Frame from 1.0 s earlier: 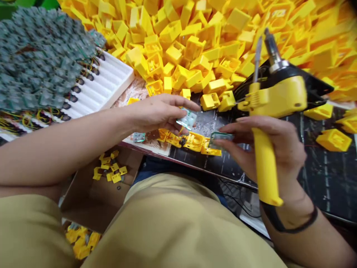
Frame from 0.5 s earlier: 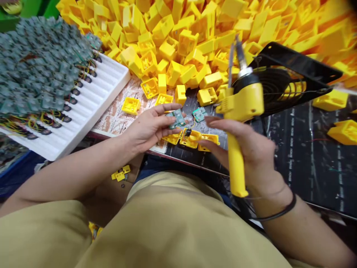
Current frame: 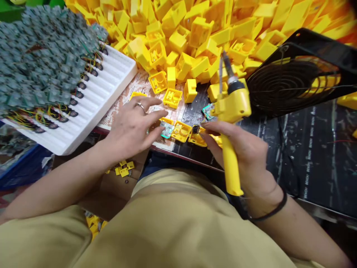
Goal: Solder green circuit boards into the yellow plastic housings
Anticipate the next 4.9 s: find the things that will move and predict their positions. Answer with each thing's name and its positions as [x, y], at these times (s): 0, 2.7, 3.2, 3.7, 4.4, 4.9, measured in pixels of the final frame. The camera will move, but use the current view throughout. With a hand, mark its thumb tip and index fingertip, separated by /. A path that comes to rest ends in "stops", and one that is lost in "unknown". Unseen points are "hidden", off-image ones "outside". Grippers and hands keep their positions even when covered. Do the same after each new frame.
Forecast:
yellow soldering gun: [231, 110] [270, 168] [263, 163] [256, 158] [259, 154] [249, 125]
yellow plastic housing: [198, 137] [219, 141] stops
left hand: [163, 128]/[167, 117] [188, 133]/[186, 136] [190, 129]/[187, 133] [194, 125]/[190, 131] [193, 126]/[188, 130] [195, 127]/[190, 128]
right hand: [204, 136]/[205, 128] [259, 184]/[271, 185] unknown

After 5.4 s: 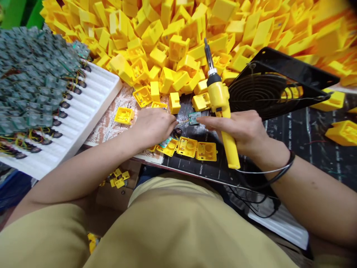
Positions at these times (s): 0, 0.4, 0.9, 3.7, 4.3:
yellow soldering gun: [220, 116] [215, 102] [241, 128] hidden [258, 182]
green circuit board: [166, 141] [164, 143] [131, 149] hidden hidden
green circuit board: [194, 118] [195, 117] [199, 143] hidden hidden
left hand: [176, 122]/[169, 125] [190, 119]/[183, 121] [201, 121]/[208, 126] [195, 146]/[192, 150] [198, 149]/[191, 152]

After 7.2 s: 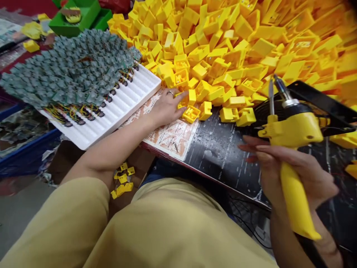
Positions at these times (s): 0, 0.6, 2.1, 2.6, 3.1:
yellow soldering gun: [293, 134] [259, 136] hidden hidden [250, 137]
yellow plastic housing: hidden [179, 137] [199, 149] stops
yellow plastic housing: hidden [230, 155] [236, 163] stops
bunch of wired green circuit boards: hidden hidden [124, 49] [151, 54] [171, 111]
left hand: [184, 111]/[185, 96] [181, 147]/[191, 128] [138, 66]/[133, 58] [165, 56]/[161, 47] [179, 102]/[183, 99]
right hand: [250, 155]/[252, 149] [218, 158]/[229, 147] unknown

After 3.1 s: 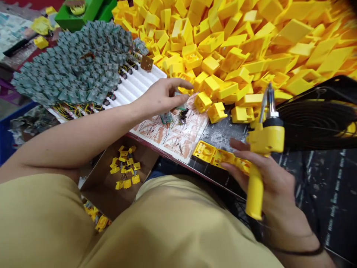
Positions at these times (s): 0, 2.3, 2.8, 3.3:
yellow soldering gun: [264, 143] hidden hidden [269, 192]
left hand: [184, 100]/[189, 96] [190, 147]/[192, 145] [187, 140]/[187, 141] [198, 145]/[196, 146]

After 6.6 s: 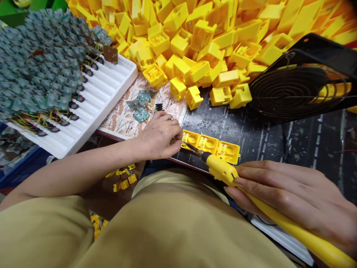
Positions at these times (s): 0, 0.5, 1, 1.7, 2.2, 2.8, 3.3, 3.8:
yellow soldering gun: hidden hidden [283, 130] [236, 132] [224, 127] [227, 126] [277, 132] [242, 169]
yellow plastic housing: [208, 145] [208, 145] [208, 145] [208, 146] [199, 143] [196, 139] stops
yellow plastic housing: [228, 152] [228, 152] [228, 152] [223, 153] [212, 150] [210, 147] [215, 147] [215, 147]
left hand: [179, 138]/[176, 142] [180, 139]/[176, 141] [180, 140]/[177, 140] [182, 155]/[195, 135] [160, 95]/[161, 99] [147, 89]/[142, 90] [183, 127]/[182, 130] [187, 130]/[184, 131]

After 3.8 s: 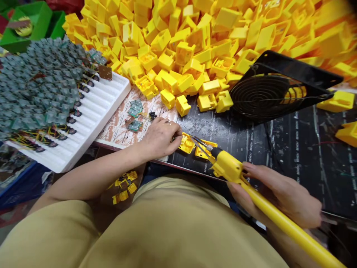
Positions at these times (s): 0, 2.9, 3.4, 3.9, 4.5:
yellow soldering gun: [228, 167] hidden hidden [261, 152] [250, 138]
yellow plastic housing: [186, 144] [186, 143] [186, 143] [200, 143] [204, 136]
yellow plastic housing: [206, 150] [206, 150] [206, 150] [206, 150] [221, 153]
left hand: [179, 136]/[178, 137] [179, 138]/[178, 140] [177, 144]/[176, 147] [187, 148]/[188, 152] [193, 139]/[193, 142]

